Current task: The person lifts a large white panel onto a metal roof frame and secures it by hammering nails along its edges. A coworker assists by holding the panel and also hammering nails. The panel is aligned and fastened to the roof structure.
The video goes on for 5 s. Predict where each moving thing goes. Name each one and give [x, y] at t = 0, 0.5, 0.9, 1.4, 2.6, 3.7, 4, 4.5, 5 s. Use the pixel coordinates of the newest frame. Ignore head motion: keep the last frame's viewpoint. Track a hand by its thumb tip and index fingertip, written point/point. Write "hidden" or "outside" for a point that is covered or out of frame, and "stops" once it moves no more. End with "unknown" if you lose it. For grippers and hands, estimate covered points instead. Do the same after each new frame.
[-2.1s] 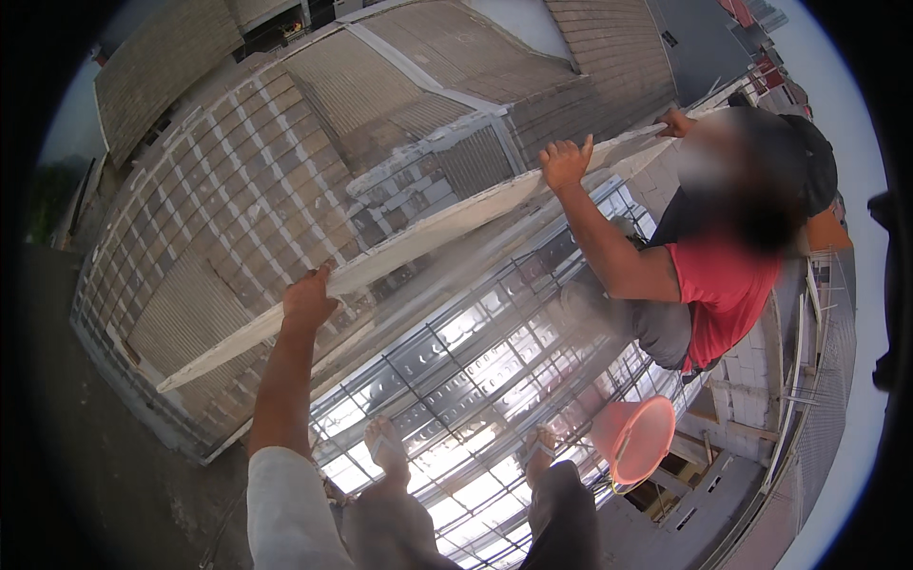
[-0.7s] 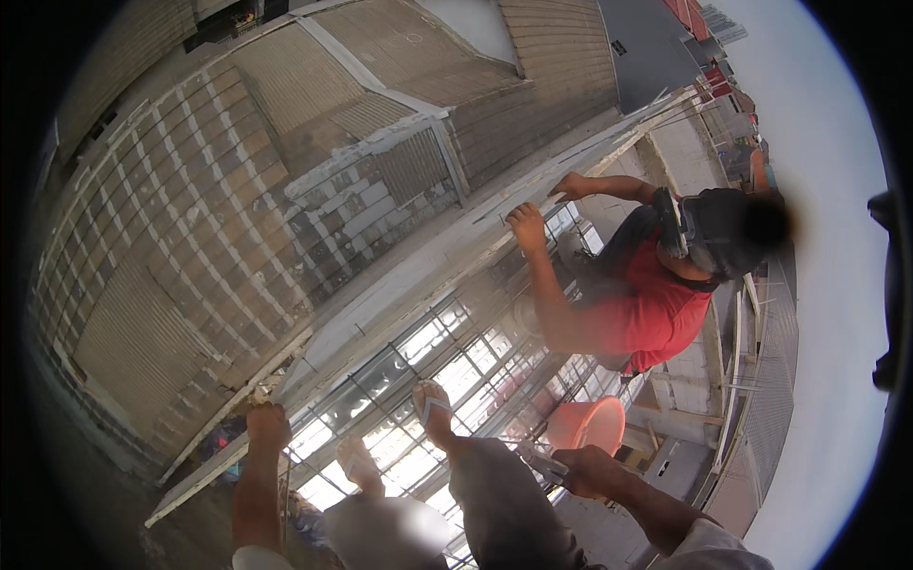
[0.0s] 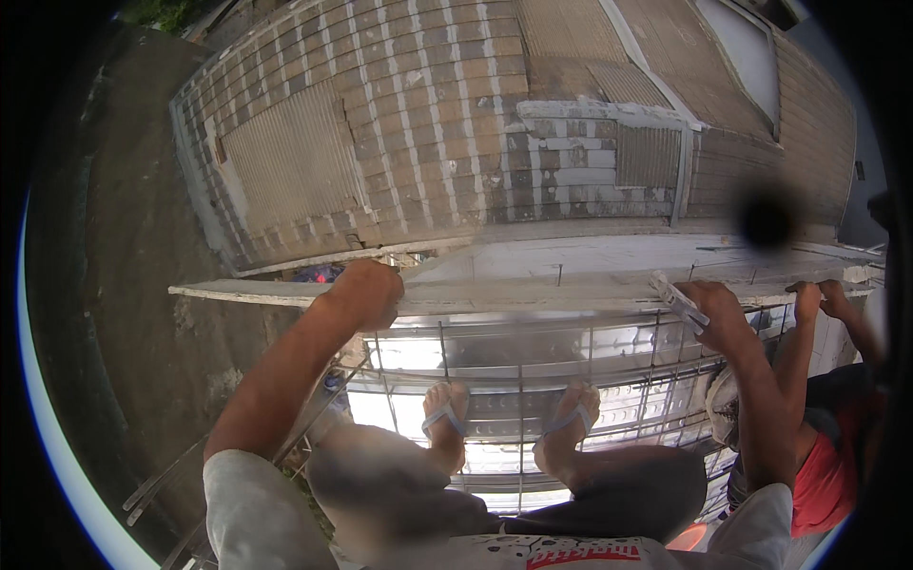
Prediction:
long white panel: [549, 296] [531, 261] [626, 277] [634, 281] [460, 298] [610, 295] [615, 291] [624, 275] [612, 281]
yellow-handled claw hammer: [685, 306] [630, 265] [491, 280] [441, 298] [546, 305] [517, 320] [513, 311] [513, 290] [516, 300]
left hand: [381, 307]/[381, 302] [400, 286]/[396, 236] [425, 295]/[423, 261] [385, 309]/[385, 289] [398, 321]/[386, 307] [417, 330]/[410, 304] [418, 326]/[408, 298] [421, 311]/[413, 287] [426, 319]/[414, 293]
right hand: [684, 314]/[675, 290] [636, 279]/[631, 263] [527, 299]/[523, 284] [479, 313]/[475, 300] [556, 319]/[543, 298] [542, 329]/[532, 312] [536, 324]/[528, 309] [532, 306]/[522, 291] [538, 315]/[530, 299]

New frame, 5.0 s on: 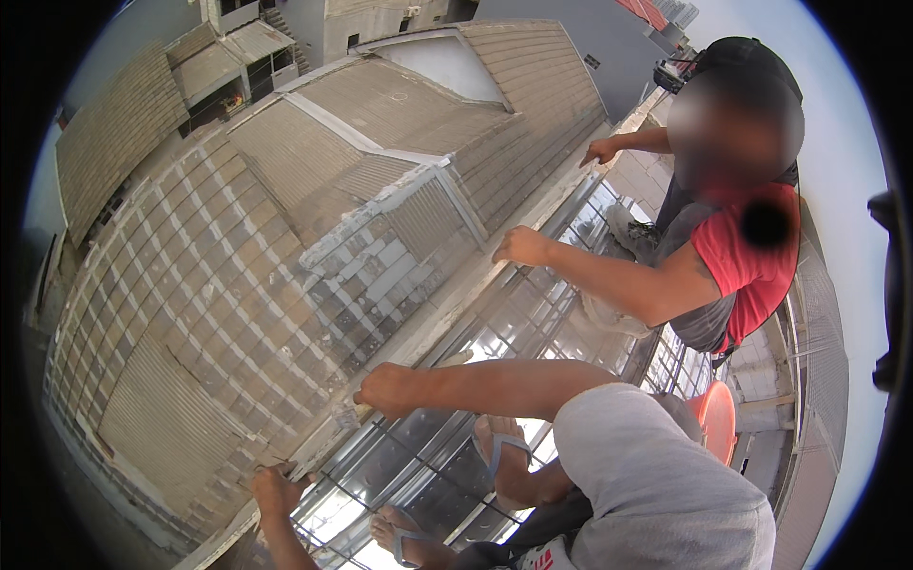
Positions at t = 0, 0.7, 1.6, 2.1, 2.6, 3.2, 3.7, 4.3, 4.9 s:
long white panel: [425, 331] [419, 344] [359, 414] [339, 429] [347, 430] [338, 437] [340, 442] [342, 440] [335, 436]
yellow-handled claw hammer: [359, 410] [370, 411] [353, 346] [295, 328] [265, 423] [262, 432] [271, 444] [265, 440] [217, 386]
left hand: [314, 479]/[291, 467] [305, 486]/[293, 470] [302, 496]/[300, 472] stops
right hand: [386, 406]/[370, 400] [391, 406]/[376, 402] [364, 377]/[380, 368] [344, 361]/[359, 358] [294, 419]/[315, 413] [292, 430]/[305, 417] [293, 435]/[302, 419] [290, 430]/[304, 417] [265, 407]/[282, 403]

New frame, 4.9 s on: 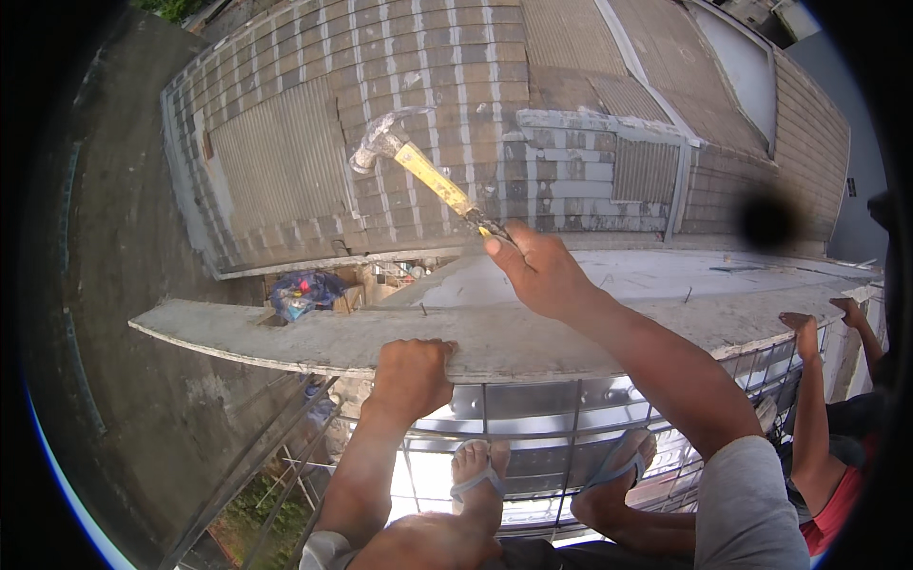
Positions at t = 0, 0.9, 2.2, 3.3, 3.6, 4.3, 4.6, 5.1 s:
long white panel: [528, 342] [536, 343] [527, 349] [529, 343] [531, 352] [532, 346] [533, 357] [574, 337]
yellow-handled claw hammer: [438, 185] [434, 206] [421, 278] [403, 169] [452, 271] [444, 251] [462, 302] [632, 238]
right hand: [491, 260]/[503, 264] [492, 260]/[506, 261] [472, 293]/[496, 284] [457, 237]/[478, 254] [489, 294]/[512, 296] [484, 271]/[511, 286] [476, 262]/[503, 276] [664, 274]/[677, 287]

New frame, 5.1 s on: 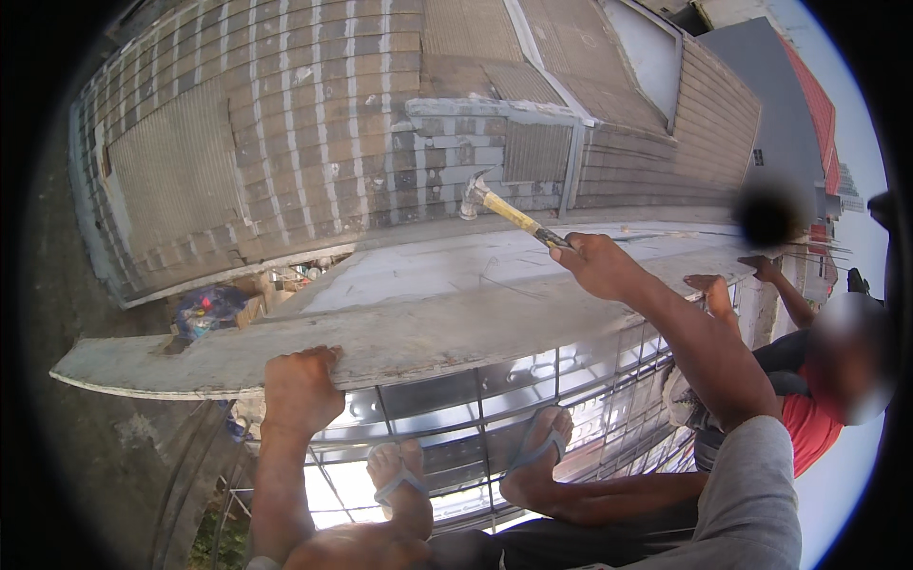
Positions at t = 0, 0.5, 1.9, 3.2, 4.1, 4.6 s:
long white panel: [464, 325] [478, 325] [512, 320] stops
yellow-handled claw hammer: [515, 218] [570, 131] [516, 250] [511, 242] [525, 260] [520, 263]
left hand: [329, 383]/[336, 355] [323, 382]/[332, 353] [406, 377]/[400, 343] [401, 382]/[403, 344] [412, 380]/[404, 343] [412, 382]/[404, 344]
right hand: [551, 251]/[569, 263] [584, 204]/[587, 220] [547, 255]/[564, 257] [544, 248]/[568, 256] [553, 250]/[573, 262] [548, 259]/[576, 269]

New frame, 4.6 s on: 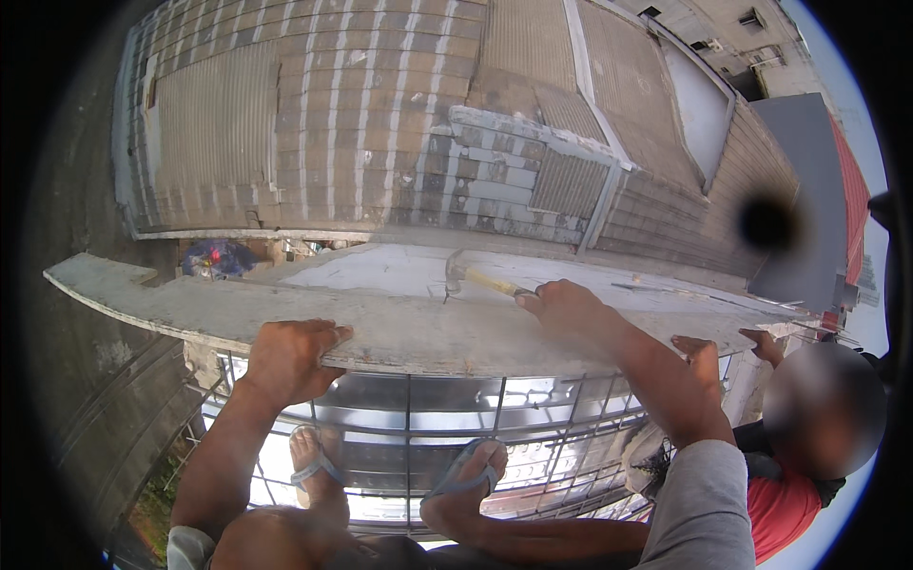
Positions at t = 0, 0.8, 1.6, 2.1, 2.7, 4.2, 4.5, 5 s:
long white panel: [464, 336] [463, 338] [466, 339] [470, 337] [469, 337] [446, 343] stops
yellow-handled claw hammer: [492, 282] [544, 199] [526, 171] [551, 221] [546, 460] [534, 454] stops
left hand: [343, 373]/[345, 333] [342, 374]/[344, 335] [344, 374]/[346, 336] [344, 373]/[346, 334] [352, 374]/[346, 332] [289, 437]/[282, 401] [288, 434]/[280, 399] [281, 423]/[274, 391]
right hand: [521, 283]/[553, 301] [526, 276]/[550, 293] [548, 219]/[556, 258] [570, 282]/[585, 324] [520, 495]/[530, 504] [481, 300]/[474, 301] [477, 307]/[479, 291] [474, 270]/[489, 281]

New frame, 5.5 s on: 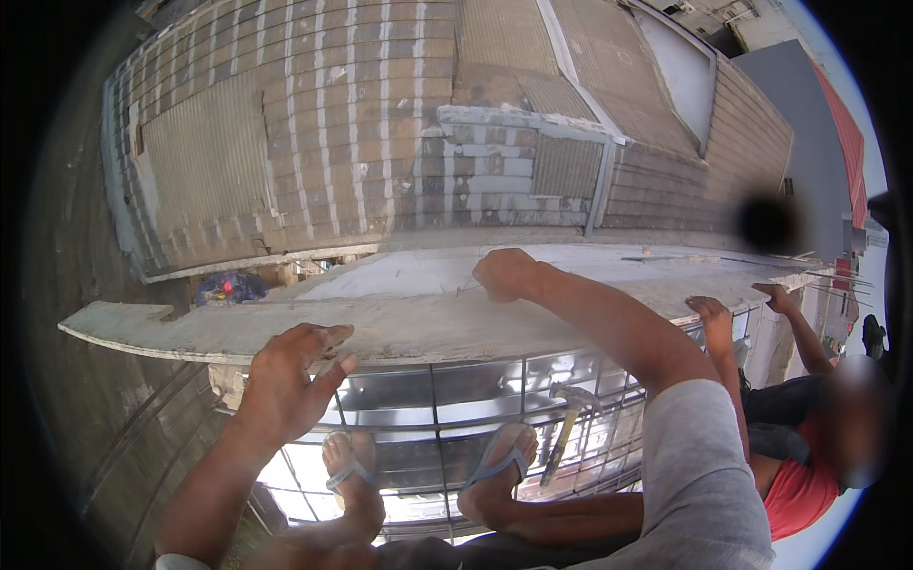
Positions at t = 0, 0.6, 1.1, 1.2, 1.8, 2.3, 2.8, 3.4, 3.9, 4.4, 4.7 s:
thin tie wire: [468, 288] [469, 287] [462, 291] [459, 286] [457, 287] [450, 275] [435, 269] [436, 270] [460, 245] [552, 407] hidden
left hand: [344, 364]/[339, 331] [451, 286]/[437, 273] [454, 277]/[446, 277] [450, 276]/[442, 276] [452, 305]/[459, 292] [437, 303]/[447, 299] [435, 297]/[436, 295] [425, 291]/[427, 290] [410, 164]/[430, 187] [485, 253]/[499, 287] [484, 255]/[493, 283]
right hand: [493, 287]/[492, 285] [513, 288]/[508, 287] [507, 303]/[503, 305] [494, 306]/[490, 310] [475, 286]/[475, 289] [484, 280]/[485, 277] [457, 276]/[460, 271] [475, 267]/[475, 267] [492, 265]/[500, 275] [568, 422]/[569, 412] [558, 424]/[553, 419]

